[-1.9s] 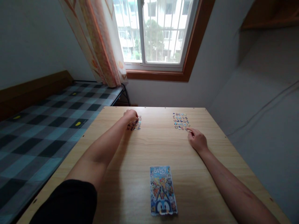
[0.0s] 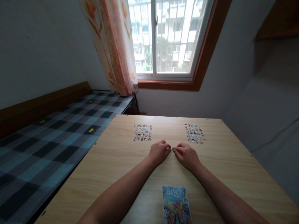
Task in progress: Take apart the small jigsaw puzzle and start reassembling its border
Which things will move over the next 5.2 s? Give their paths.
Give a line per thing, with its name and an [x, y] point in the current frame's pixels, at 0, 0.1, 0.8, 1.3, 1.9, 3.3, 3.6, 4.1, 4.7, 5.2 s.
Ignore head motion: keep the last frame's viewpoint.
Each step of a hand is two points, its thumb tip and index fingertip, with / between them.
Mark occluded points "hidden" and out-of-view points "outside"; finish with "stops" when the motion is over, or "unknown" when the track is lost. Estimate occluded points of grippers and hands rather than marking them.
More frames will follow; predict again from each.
light blue puzzle piece: hidden hidden [134, 129] [134, 129] [173, 150] [173, 150] [174, 150] [175, 150] [174, 151] [172, 151]
left hand: [171, 149]/[171, 149] [171, 148]/[171, 149] [134, 128]/[132, 130] [133, 131]/[133, 130] [172, 151]/[174, 152] [173, 152]/[173, 151] [172, 151]/[173, 151] [174, 151]/[174, 151] [173, 151]/[173, 152] [154, 134]/[154, 135]

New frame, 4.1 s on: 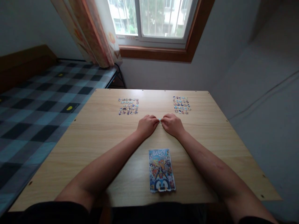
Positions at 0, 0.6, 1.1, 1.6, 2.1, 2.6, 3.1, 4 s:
multicolored puzzle piece: hidden hidden hidden [123, 105] [129, 100] [157, 121] [158, 124] [159, 124]
left hand: [159, 122]/[159, 123] [157, 123]/[158, 124] [138, 108]/[139, 108] [123, 106]/[123, 109] [131, 101]/[131, 102] [157, 123]/[159, 123] [157, 125]/[158, 124] [158, 124]/[158, 125]

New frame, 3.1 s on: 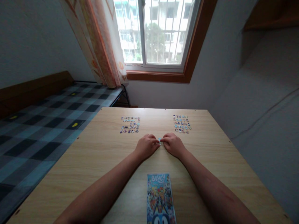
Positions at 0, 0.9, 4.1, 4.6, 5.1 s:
left hand: [159, 145]/[159, 144] [159, 145]/[160, 145] [156, 140]/[156, 142] [155, 137]/[155, 139] [131, 120]/[132, 120]

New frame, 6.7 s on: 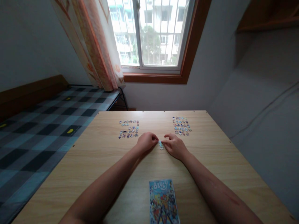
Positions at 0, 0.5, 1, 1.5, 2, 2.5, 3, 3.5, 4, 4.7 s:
light blue puzzle piece: hidden hidden hidden [123, 126] [120, 126] [113, 126] [155, 142] stops
left hand: [157, 141]/[158, 141] [158, 140]/[159, 140] [137, 124]/[138, 124] [122, 126]/[123, 125] [119, 129]/[120, 128] [112, 126]/[112, 126] [153, 142]/[155, 141] stops

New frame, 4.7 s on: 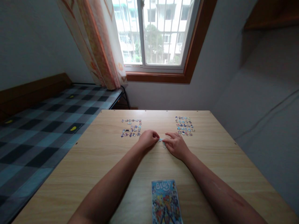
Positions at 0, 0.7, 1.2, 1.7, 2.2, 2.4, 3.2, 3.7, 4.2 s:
light blue puzzle piece: hidden hidden hidden [128, 124] [127, 123] [129, 122] [156, 140] stops
left hand: [157, 139]/[159, 139] [158, 140]/[159, 140] [134, 121]/[135, 120] [127, 127]/[129, 125] [126, 127]/[127, 126] [128, 124]/[128, 123] [155, 140]/[155, 140] stops

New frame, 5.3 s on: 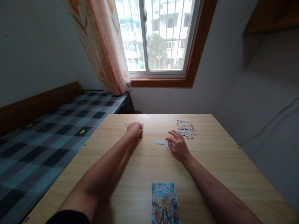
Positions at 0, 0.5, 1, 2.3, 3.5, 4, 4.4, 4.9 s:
light blue puzzle piece: [142, 129] [149, 131] [155, 142] stops
left hand: [141, 131]/[142, 131] [149, 131]/[150, 129] [155, 142]/[155, 141] [155, 141]/[155, 141] [154, 139]/[155, 140] [156, 139]/[156, 139] [154, 137]/[153, 139] [154, 140]/[154, 144]
right hand: [169, 140]/[165, 140] [167, 142]/[163, 142] [164, 147]/[159, 143] [171, 144]/[168, 143] [171, 143]/[168, 138] [171, 142]/[170, 136] [173, 141]/[170, 140] [175, 140]/[172, 140]

